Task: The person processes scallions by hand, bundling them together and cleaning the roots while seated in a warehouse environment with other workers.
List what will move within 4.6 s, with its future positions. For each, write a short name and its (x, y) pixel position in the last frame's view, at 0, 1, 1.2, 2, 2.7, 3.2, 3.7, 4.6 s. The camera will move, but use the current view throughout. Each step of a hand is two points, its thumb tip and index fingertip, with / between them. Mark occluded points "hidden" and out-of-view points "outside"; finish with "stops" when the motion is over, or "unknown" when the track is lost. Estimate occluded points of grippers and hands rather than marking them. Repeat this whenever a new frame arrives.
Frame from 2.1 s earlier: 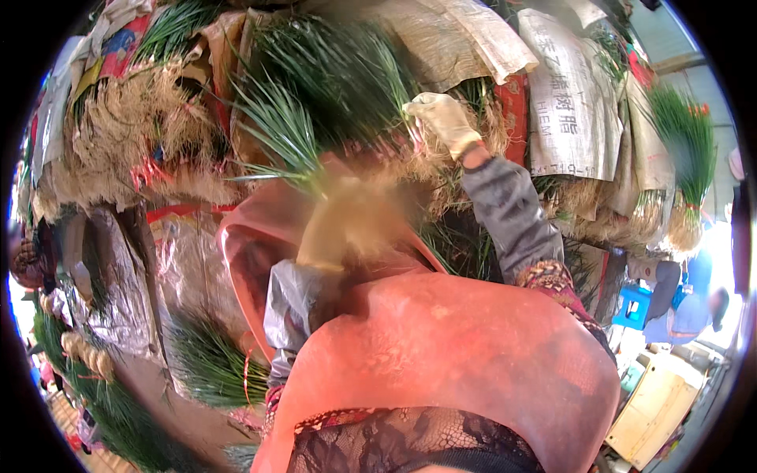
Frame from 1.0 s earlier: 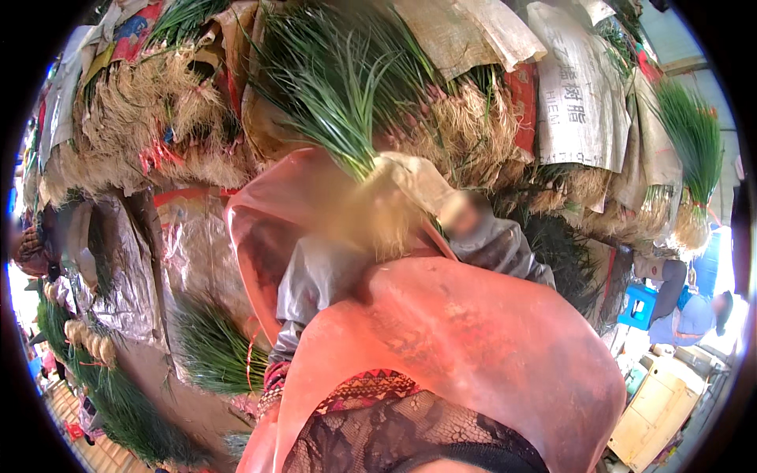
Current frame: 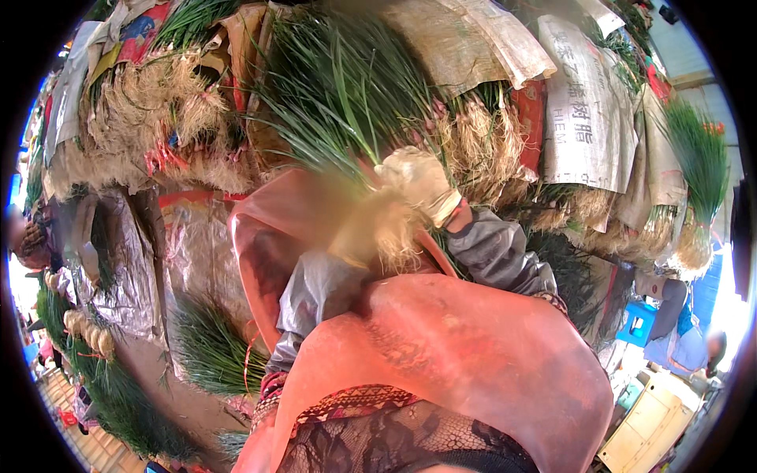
bunch of scallions: (352, 173) (336, 184) (317, 185) (337, 174) (349, 169) (335, 147) (328, 166) (349, 174)
single scallion: hidden hidden (390, 94) (365, 122) hidden hidden hidden hidden
single scallion: hidden hidden hidden hidden hidden hidden (396, 87) (390, 121)
left hand: (394, 198)/(403, 200) (369, 198)/(386, 194) (345, 188)/(372, 186) (360, 180)/(374, 188) (382, 172)/(390, 170) (367, 150)/(384, 148) (356, 170)/(366, 173) (379, 196)/(392, 198)
right hand: (379, 168)/(386, 168) (413, 135)/(424, 131) (419, 124)/(419, 124) (375, 144)/(372, 149) (362, 188)/(361, 158) (403, 110)/(424, 77) (399, 106)/(415, 99) (402, 169)/(387, 158)

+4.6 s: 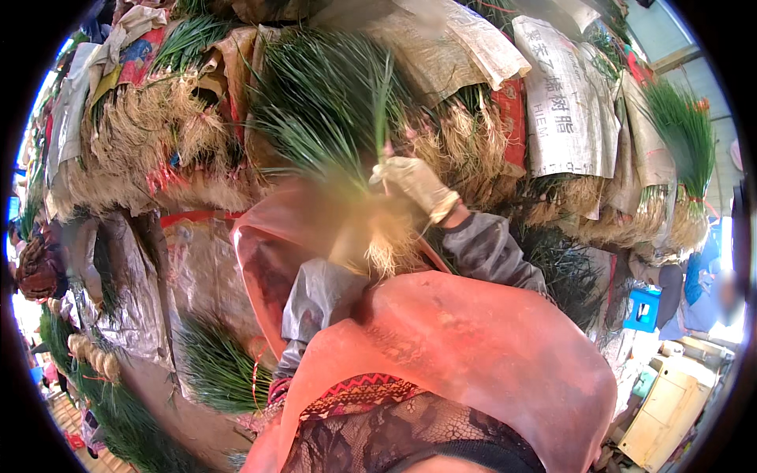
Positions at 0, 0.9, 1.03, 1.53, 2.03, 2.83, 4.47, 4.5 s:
bunch of scallions: (347, 180) (335, 173) (333, 175) (339, 181) (330, 175) (337, 177) (333, 193) (335, 191)
single scallion: hidden hidden (398, 117) (378, 119) (366, 122) hidden hidden hidden
single scallion: hidden hidden hidden hidden hidden (397, 103) (350, 151) (355, 150)
left hand: (376, 199)/(388, 201) (357, 180)/(371, 173) (369, 171)/(381, 170) (368, 183)/(383, 181) (359, 184)/(364, 180) (369, 183)/(380, 179) (351, 195)/(362, 189) (350, 194)/(360, 188)
right hand: (396, 174)/(382, 165) (413, 129)/(420, 131) (400, 138)/(401, 143) (377, 140)/(388, 141) (359, 143)/(357, 147) (393, 126)/(399, 133) (374, 141)/(371, 150) (372, 142)/(366, 152)

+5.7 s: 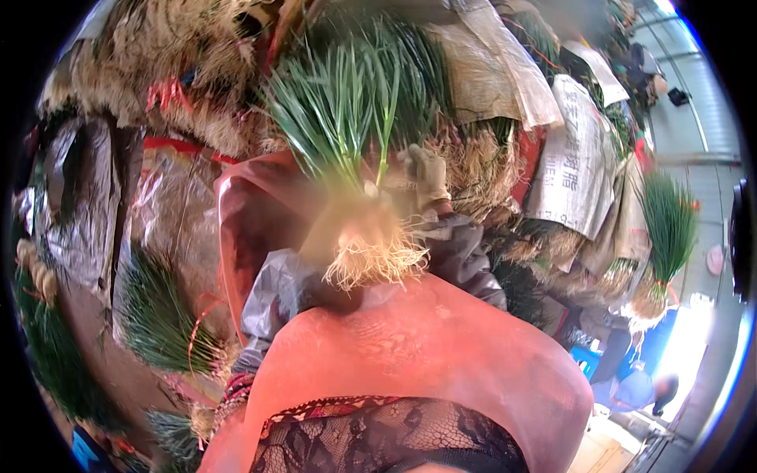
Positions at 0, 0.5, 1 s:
bunch of scallions: (345, 175) (344, 155) (357, 174)
left hand: (360, 195)/(370, 193) (365, 165)/(380, 167) (366, 180)/(379, 169)
right hand: (403, 161)/(404, 162) (422, 138)/(430, 143) (416, 149)/(428, 142)

